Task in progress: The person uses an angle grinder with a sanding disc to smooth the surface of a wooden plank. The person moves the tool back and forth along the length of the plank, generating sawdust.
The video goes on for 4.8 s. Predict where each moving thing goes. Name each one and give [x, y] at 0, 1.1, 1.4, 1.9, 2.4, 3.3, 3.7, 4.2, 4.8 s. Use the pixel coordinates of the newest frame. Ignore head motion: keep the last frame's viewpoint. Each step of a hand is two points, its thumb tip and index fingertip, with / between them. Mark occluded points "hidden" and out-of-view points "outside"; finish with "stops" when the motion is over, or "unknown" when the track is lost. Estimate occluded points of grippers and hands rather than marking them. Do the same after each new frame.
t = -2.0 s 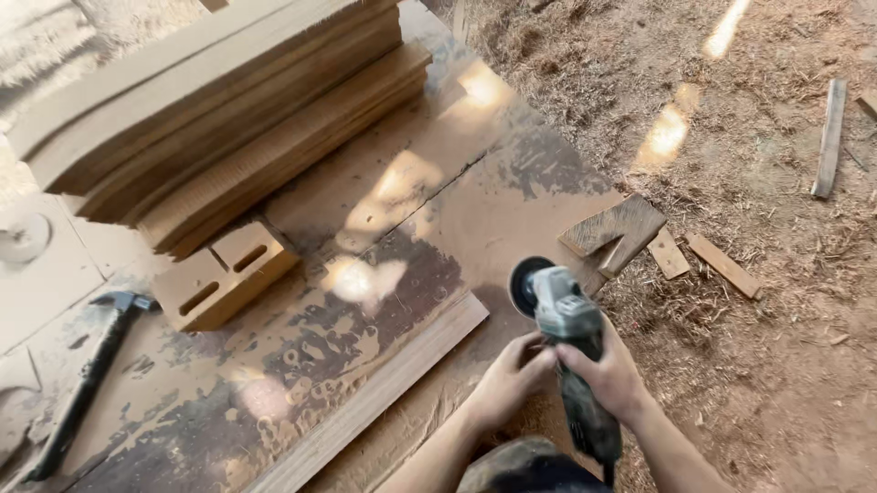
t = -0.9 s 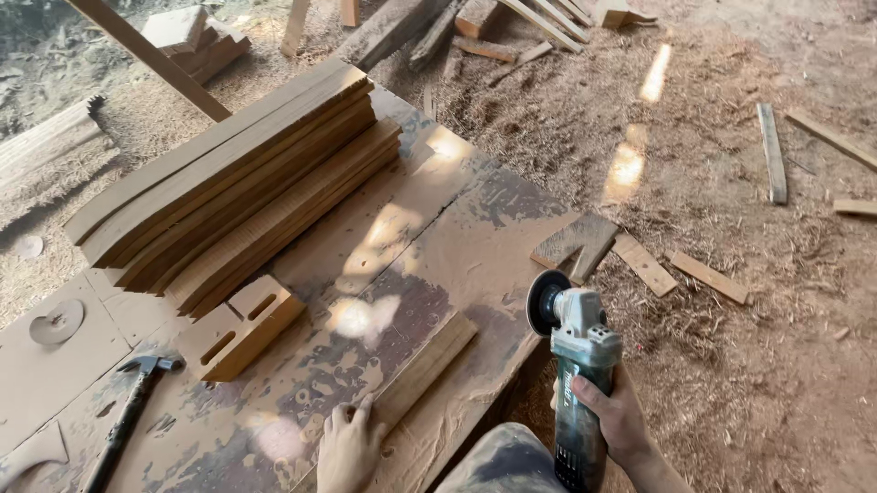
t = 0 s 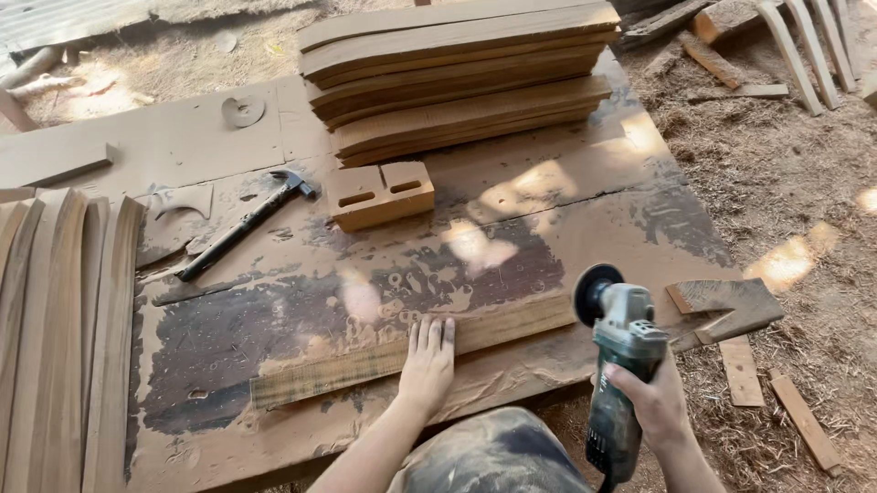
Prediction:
angle grinder with sanding disc: [625, 359] [320, 390] [311, 401] [327, 395] [349, 399] [414, 390] [477, 383] [427, 367] [280, 416]
short narrow wooden plank: [418, 351] [331, 333] stops
left hand: [439, 358]/[446, 316] [320, 392]/[335, 372] [313, 402]/[330, 386] [333, 399]/[354, 389] [350, 404]/[375, 394] [418, 398]/[438, 388] [476, 388]/[493, 376] [423, 379]/[437, 360] [294, 416]/[308, 398]
right hand: [608, 370]/[616, 341] [312, 400]/[327, 352] [295, 421]/[317, 362] [309, 417]/[335, 355] [336, 421]/[361, 359] [401, 411]/[424, 351] [474, 404]/[493, 349] [435, 384]/[445, 348] [259, 434]/[283, 375]

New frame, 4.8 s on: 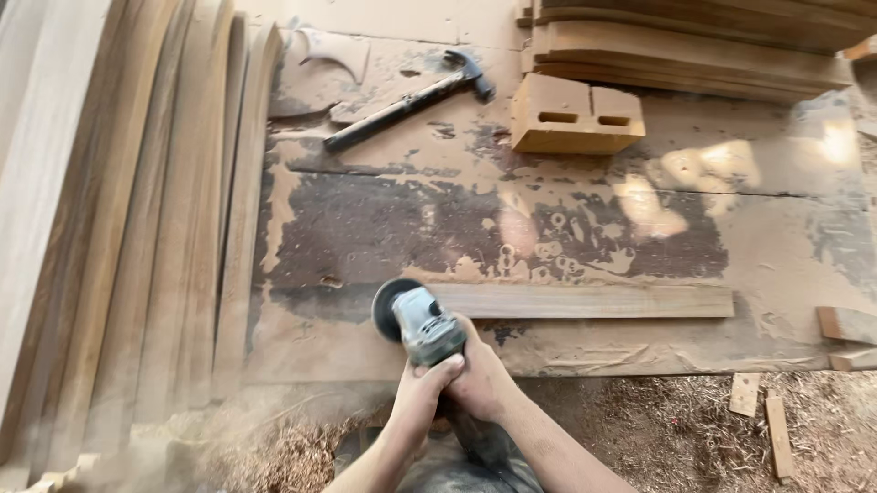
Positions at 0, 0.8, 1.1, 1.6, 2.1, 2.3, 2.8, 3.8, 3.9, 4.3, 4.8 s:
angle grinder with sanding disc: [437, 353] [494, 369] [508, 373] [553, 370] [627, 383] [667, 383] [487, 326] [496, 349] [507, 350] [543, 350] [599, 362]
left hand: [457, 360]/[449, 340] [506, 377]/[505, 371] [518, 381]/[519, 375] [565, 379]/[565, 371] [642, 390]/[637, 378] [692, 390]/[685, 389] [502, 337]/[495, 315] [507, 352]/[513, 349] [516, 355]/[523, 352] [550, 356]/[557, 358] [611, 371]/[610, 371]
right hand: [429, 370]/[449, 313] [483, 390]/[507, 331] [501, 396]/[524, 336] [541, 386]/[565, 333] [621, 396]/[643, 350] [662, 395]/[680, 363] [479, 339]/[496, 295] [490, 369]/[511, 310] [499, 370]/[522, 313] [533, 373]/[560, 315] [591, 384]/[614, 327]

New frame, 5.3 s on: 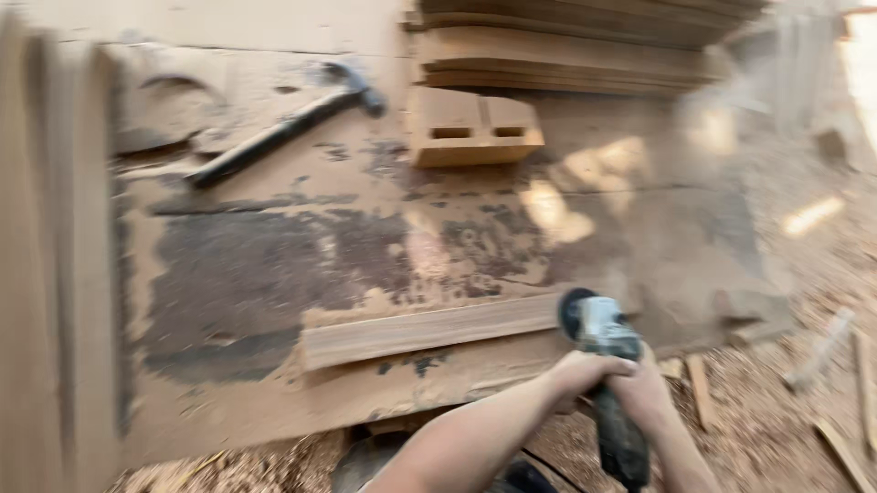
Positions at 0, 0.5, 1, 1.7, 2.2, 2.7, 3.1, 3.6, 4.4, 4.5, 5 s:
angle grinder with sanding disc: [610, 359] [411, 341] [382, 365] [413, 364] [446, 371] [510, 371] [569, 371] [480, 340] [382, 360] [392, 362] [428, 358]
left hand: [635, 367]/[623, 370] [425, 353]/[424, 330] [395, 374]/[399, 355] [427, 372]/[431, 360] [459, 381]/[463, 368] [522, 385]/[524, 377] [583, 384]/[579, 372] [493, 357]/[494, 340] [398, 371]/[404, 355] [407, 371]/[413, 358] [439, 366]/[446, 356]
right hand: [609, 372]/[619, 344] [403, 357]/[418, 307] [371, 392]/[388, 326] [400, 393]/[419, 322] [434, 397]/[455, 332] [487, 396]/[520, 337] [563, 390]/[583, 345] [478, 353]/[490, 318] [366, 388]/[392, 322] [369, 392]/[400, 324] [407, 386]/[441, 319]

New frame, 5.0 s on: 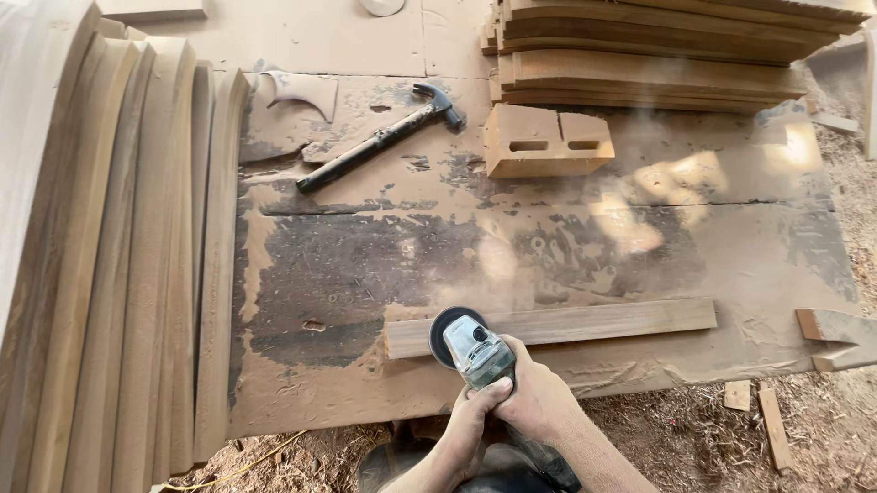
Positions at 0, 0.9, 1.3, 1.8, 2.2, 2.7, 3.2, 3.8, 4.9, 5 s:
angle grinder with sanding disc: [491, 373] [569, 383] [617, 387] [663, 386] [511, 356] [443, 373] [488, 379] [544, 381] [676, 371] [626, 356]
left hand: [502, 381]/[504, 374] [578, 395]/[577, 394] [629, 399]/[622, 397] [689, 396]/[669, 401] [524, 372]/[517, 350] [455, 383]/[451, 373] [500, 389]/[500, 382] [555, 393]/[555, 387] [694, 380]/[676, 375] [652, 371]/[637, 360]
right hand: [476, 395]/[503, 336] [562, 405]/[586, 349] [615, 409]/[633, 356] [656, 394]/[664, 368] [500, 369]/[517, 327] [433, 396]/[446, 338] [482, 404]/[497, 341] [537, 405]/[557, 345] [665, 381]/[657, 358] [625, 369]/[622, 349]

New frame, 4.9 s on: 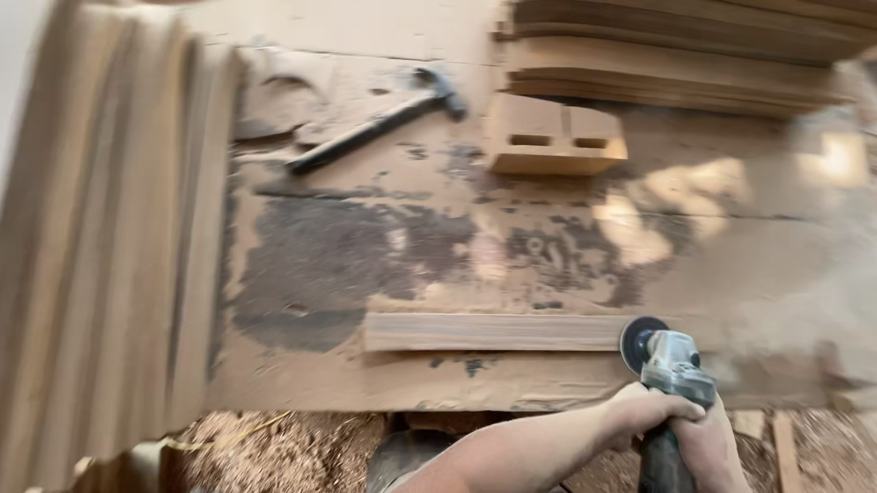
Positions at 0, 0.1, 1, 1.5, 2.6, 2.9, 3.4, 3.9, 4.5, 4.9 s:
angle grinder with sanding disc: [674, 394] [622, 374] [448, 357] [439, 354] [483, 366] [527, 375] [571, 376] [416, 364] [464, 380] [590, 383]
left hand: [692, 408]/[675, 397] [647, 394]/[634, 378] [461, 364]/[466, 349] [449, 365]/[448, 344] [492, 378]/[502, 366] [537, 388]/[541, 372] [596, 400]/[592, 388] [421, 377]/[420, 348] [471, 391]/[480, 383] [596, 401]/[598, 391]
right hand: [661, 404]/[655, 378] [620, 387]/[619, 365] [438, 380]/[463, 320] [421, 370]/[453, 319] [460, 388]/[495, 330] [506, 394]/[543, 344] [554, 383]/[559, 351] [410, 384]/[427, 339] [459, 395]/[496, 347] [593, 398]/[614, 366]

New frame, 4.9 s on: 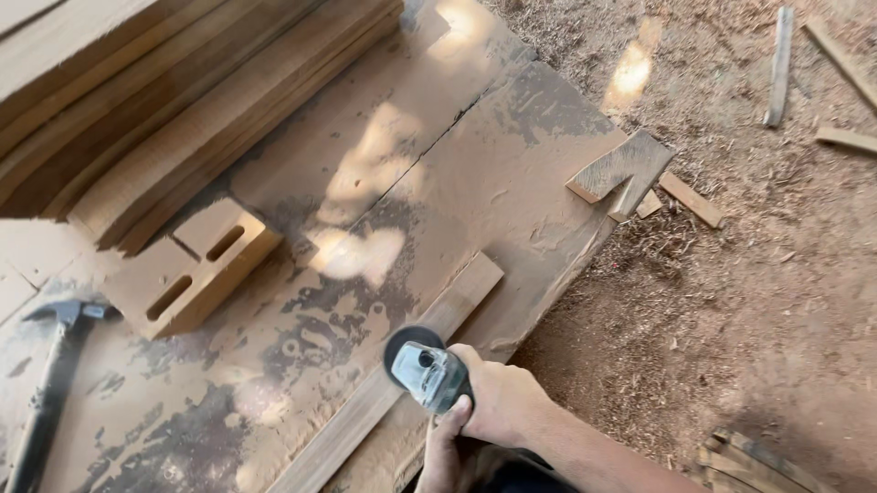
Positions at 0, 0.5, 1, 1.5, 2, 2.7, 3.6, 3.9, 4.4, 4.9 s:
angle grinder with sanding disc: [449, 389] [521, 327] [532, 320] [527, 348] [527, 325] [513, 335] [467, 393] [438, 417] [389, 478] [448, 393]
left hand: [463, 403]/[472, 374] [533, 342]/[537, 331] [545, 331]/[548, 323] [543, 358]/[538, 342] [539, 337]/[542, 335] [527, 344]/[530, 343] [479, 402]/[484, 384] [453, 423]/[459, 404] [403, 482]/[417, 449] [467, 401]/[470, 380]
right hand: [451, 413]/[457, 353] [529, 347]/[528, 297] [542, 340]/[541, 290] [533, 361]/[537, 316] [530, 340]/[540, 299] [521, 354]/[528, 307] [465, 420]/[469, 359] [443, 442]/[439, 377] outside/[382, 428] [448, 419]/[436, 355]

